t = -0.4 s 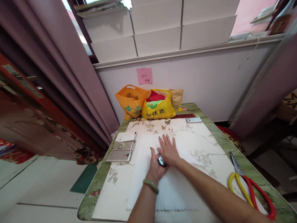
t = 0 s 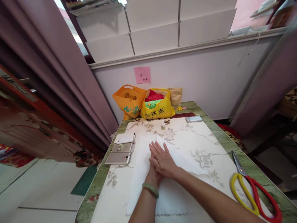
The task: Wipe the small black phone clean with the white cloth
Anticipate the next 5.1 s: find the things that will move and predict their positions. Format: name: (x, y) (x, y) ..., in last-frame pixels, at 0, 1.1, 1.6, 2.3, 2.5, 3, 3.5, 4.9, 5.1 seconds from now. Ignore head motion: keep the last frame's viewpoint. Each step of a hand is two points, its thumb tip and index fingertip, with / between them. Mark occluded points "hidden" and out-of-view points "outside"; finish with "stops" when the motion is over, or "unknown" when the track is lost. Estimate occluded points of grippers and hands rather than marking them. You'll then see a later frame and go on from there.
small black phone: hidden hidden (162, 155) (164, 156) (161, 156) (160, 157) (170, 163) (165, 138) (170, 138)
white cloth: (161, 181) (163, 179) (169, 176) (171, 172) (168, 173) (165, 181) (166, 180) (169, 170) (171, 169)
right hand: (151, 160)/(150, 146) (154, 154)/(153, 143) (180, 141)/(186, 138) (188, 136)/(190, 133) (183, 138)/(184, 133) (168, 155)/(172, 156) (170, 148)/(175, 156) (172, 140)/(173, 147) (176, 137)/(177, 144)

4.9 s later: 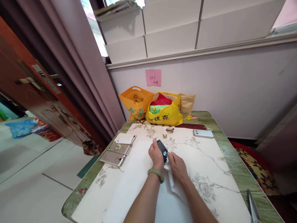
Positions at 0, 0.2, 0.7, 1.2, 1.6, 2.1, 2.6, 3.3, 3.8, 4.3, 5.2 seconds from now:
small black phone: (162, 150) (166, 151) (167, 171) (167, 153) (162, 159) (162, 157) (165, 152) (171, 154) (166, 150) (161, 153) (170, 161)
white cloth: (158, 189) (160, 188) (158, 191) (150, 190) (150, 203) (153, 192) (156, 193) (162, 193) (160, 192) (158, 194) (160, 196)
left hand: (156, 139)/(160, 146) (159, 143)/(161, 150) (172, 164)/(165, 173) (168, 149)/(166, 158) (161, 154)/(161, 162) (158, 153)/(160, 160) (163, 150)/(163, 157) (169, 149)/(167, 156) (167, 148)/(165, 155) (163, 153)/(161, 154) (173, 157)/(170, 164)
right hand: (168, 154)/(170, 162) (174, 151)/(174, 160) (173, 151)/(174, 158) (171, 153)/(167, 160) (167, 158)/(168, 164) (167, 155)/(167, 164) (169, 154)/(167, 161) (174, 150)/(170, 157) (172, 150)/(170, 157) (169, 154)/(168, 159) (178, 148)/(173, 153)

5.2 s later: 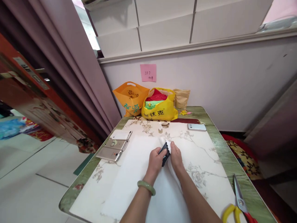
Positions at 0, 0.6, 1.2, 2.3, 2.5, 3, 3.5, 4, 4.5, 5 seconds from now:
small black phone: (165, 154) (167, 148) (160, 150) (164, 156) (164, 155) (160, 157) (169, 151) (166, 147) (160, 141) (159, 153)
white cloth: (155, 186) (151, 183) (157, 183) (153, 182) (154, 180) (151, 181) (155, 182) (155, 183) (149, 183) (152, 181)
left hand: (167, 150)/(165, 157) (166, 148)/(166, 155) (160, 148)/(160, 151) (163, 149)/(162, 157) (165, 148)/(163, 157) (166, 150)/(160, 157) (168, 145)/(167, 153) (164, 144)/(163, 152) (158, 139)/(159, 147) (158, 152)/(162, 162)
right hand: (172, 141)/(167, 147) (171, 142)/(167, 148) (182, 141)/(182, 143) (173, 144)/(170, 151) (171, 142)/(171, 150) (169, 143)/(168, 150) (176, 143)/(170, 149) (168, 143)/(165, 150) (163, 146)/(161, 150) (167, 145)/(167, 147)

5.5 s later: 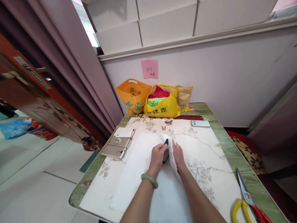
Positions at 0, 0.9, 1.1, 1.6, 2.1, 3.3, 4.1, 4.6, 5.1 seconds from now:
small black phone: (165, 150) (168, 152) (166, 154) (158, 140) (159, 141) (169, 146) (170, 152) (171, 152) (169, 149)
right hand: (171, 141)/(168, 146) (172, 141)/(170, 147) (169, 142)/(167, 147) (164, 142)/(162, 146) (164, 143)/(165, 147) (174, 142)/(172, 146) (173, 142)/(171, 145) (171, 139)/(170, 142) (174, 140)/(172, 146)

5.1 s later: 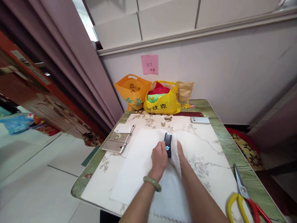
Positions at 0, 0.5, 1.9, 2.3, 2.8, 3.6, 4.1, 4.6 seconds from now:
small black phone: (168, 145) (163, 140) (158, 143) (158, 149) (154, 147) (155, 147) (155, 147) (159, 148)
left hand: (164, 143)/(165, 151) (159, 134)/(162, 142) (159, 143)/(161, 149) (156, 144)/(156, 149) (153, 143)/(154, 149) (151, 144)/(154, 147) (152, 144)/(153, 145) (159, 150)/(157, 147)
right hand: (173, 136)/(171, 142) (165, 137)/(164, 146) (169, 136)/(168, 143) (173, 137)/(166, 145) (158, 145)/(160, 148) (159, 145)/(160, 147) (160, 142)/(162, 148) (163, 140)/(163, 135)

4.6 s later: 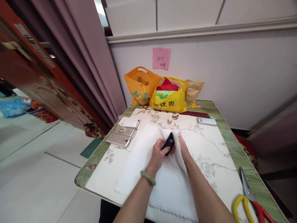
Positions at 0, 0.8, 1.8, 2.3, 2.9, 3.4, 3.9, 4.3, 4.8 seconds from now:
small black phone: (168, 144) (169, 148) (169, 145) (171, 146) (162, 139) (163, 139) (159, 138) (159, 137) (159, 140)
left hand: (169, 146)/(166, 143) (171, 145)/(168, 145) (168, 142)/(168, 145) (169, 143)/(168, 145) (162, 140)/(162, 139) (162, 140)/(162, 138) (163, 140)/(165, 139) (156, 138)/(162, 137) (159, 139)/(164, 138)
right hand: (172, 137)/(171, 131) (173, 137)/(173, 139) (174, 136)/(173, 140) (174, 136)/(174, 140) (184, 133)/(177, 135) (172, 137)/(169, 138) (176, 137)/(169, 135) (163, 143)/(164, 139) (177, 135)/(172, 138)

